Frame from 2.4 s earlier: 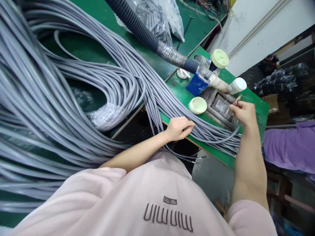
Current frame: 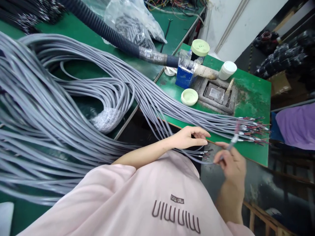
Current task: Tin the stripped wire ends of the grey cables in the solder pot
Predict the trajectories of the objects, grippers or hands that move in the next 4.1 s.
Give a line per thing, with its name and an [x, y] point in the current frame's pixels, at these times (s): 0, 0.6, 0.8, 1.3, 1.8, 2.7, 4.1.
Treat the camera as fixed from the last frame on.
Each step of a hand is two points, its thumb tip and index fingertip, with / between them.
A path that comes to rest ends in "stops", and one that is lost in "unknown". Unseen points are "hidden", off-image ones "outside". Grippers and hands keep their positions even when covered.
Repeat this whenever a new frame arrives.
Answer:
grey cable with stripped wire ends: [230, 146] [203, 145] [201, 144] [199, 146] [195, 144] [193, 143] [196, 146]
left hand: [208, 144]/[209, 138] [206, 136]/[202, 132] [204, 132]/[199, 131] [202, 137]/[198, 134] [202, 132]/[200, 128] [198, 130]/[194, 130] [199, 136]/[198, 136]
right hand: [224, 150]/[218, 145] [201, 147]/[195, 146] [198, 146]/[193, 147] [195, 147]/[191, 153] [192, 144]/[188, 149] [190, 143]/[187, 148] [198, 139]/[193, 152]

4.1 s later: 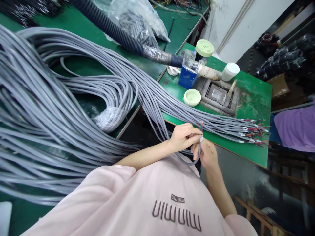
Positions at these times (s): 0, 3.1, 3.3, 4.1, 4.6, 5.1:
grey cable with stripped wire ends: [200, 147] [226, 123] [235, 120] stops
right hand: [202, 140]/[195, 153] [211, 88]/[212, 88] [225, 90]/[226, 91] [223, 94]/[224, 94] stops

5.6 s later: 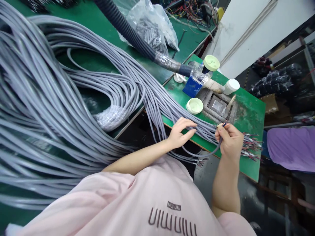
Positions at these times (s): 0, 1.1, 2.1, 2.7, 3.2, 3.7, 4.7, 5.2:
grey cable with stripped wire ends: [220, 142] [201, 151] [199, 158] [196, 154] [195, 150] [293, 142] [217, 122] [217, 121]
left hand: [196, 130]/[196, 126] [207, 141]/[205, 145] [206, 157]/[200, 153] [202, 148]/[198, 145] [201, 138]/[197, 138] [189, 196]/[193, 197] [190, 131]/[193, 130] [189, 131]/[193, 130]
right hand: [219, 126]/[218, 128] [206, 146]/[205, 139] [206, 143]/[205, 145] [210, 138]/[206, 138] [200, 149]/[195, 144] [284, 120]/[281, 112] [205, 95]/[203, 96] [206, 95]/[203, 96]

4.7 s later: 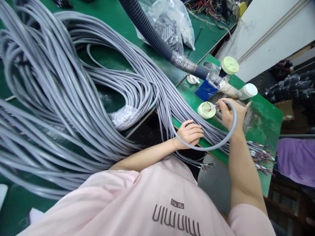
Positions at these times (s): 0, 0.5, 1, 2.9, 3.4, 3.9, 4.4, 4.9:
grey cable with stripped wire ends: [231, 131] [231, 131] [253, 128] [212, 168] [208, 168] [206, 166] [205, 162] [204, 163]
left hand: [200, 137]/[203, 137] [200, 137]/[204, 137] [198, 138]/[203, 137] [218, 158]/[210, 157] [212, 155]/[207, 157] [210, 151]/[205, 155] [214, 152]/[204, 155] [213, 151]/[202, 155]
right hand: [220, 102]/[217, 101] [222, 102]/[218, 102] [256, 106]/[252, 106] unknown

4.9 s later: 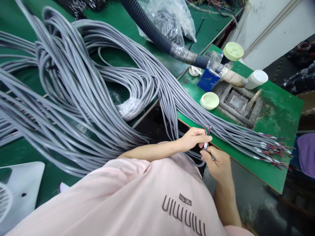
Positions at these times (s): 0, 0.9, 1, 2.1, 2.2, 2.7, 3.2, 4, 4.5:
grey cable with stripped wire ends: [205, 151] [208, 151] [208, 151] [209, 149] [209, 149] [212, 149] [212, 150] [210, 149] [209, 149]
left hand: [214, 138]/[204, 144] [209, 139]/[207, 138] [209, 135]/[206, 135] [209, 131]/[205, 132] [209, 131]/[205, 131] [209, 131]/[207, 132] [210, 130]/[206, 132] [210, 129]/[206, 129] [212, 129]/[207, 130]
right hand: [203, 151]/[204, 159] [206, 151]/[205, 160] [206, 151]/[205, 160] [207, 150]/[205, 158] [207, 149]/[205, 157] [211, 146]/[207, 146] [211, 146]/[207, 147] [207, 146]/[205, 148] [205, 147]/[204, 149]

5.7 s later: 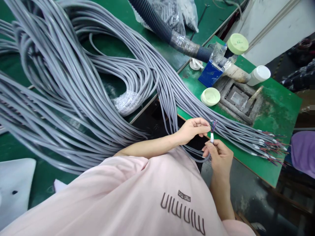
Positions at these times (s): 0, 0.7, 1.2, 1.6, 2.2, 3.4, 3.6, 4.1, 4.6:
grey cable with stripped wire ends: [211, 147] [213, 147] [214, 148] [213, 147] [213, 147] [226, 134] [226, 127] [225, 126] [240, 127]
left hand: [212, 128]/[209, 128] [213, 129]/[209, 129] [214, 131]/[210, 130] [211, 127]/[208, 123] [213, 127]/[210, 126] [212, 120]/[211, 116] [204, 117]/[207, 113] stops
right hand: [207, 143]/[205, 145] [209, 142]/[207, 144] [212, 141]/[210, 139] [212, 141]/[209, 139] [211, 140]/[208, 138] [226, 111]/[225, 113] [223, 93]/[223, 97] [215, 95]/[216, 99] [246, 99]/[247, 101]

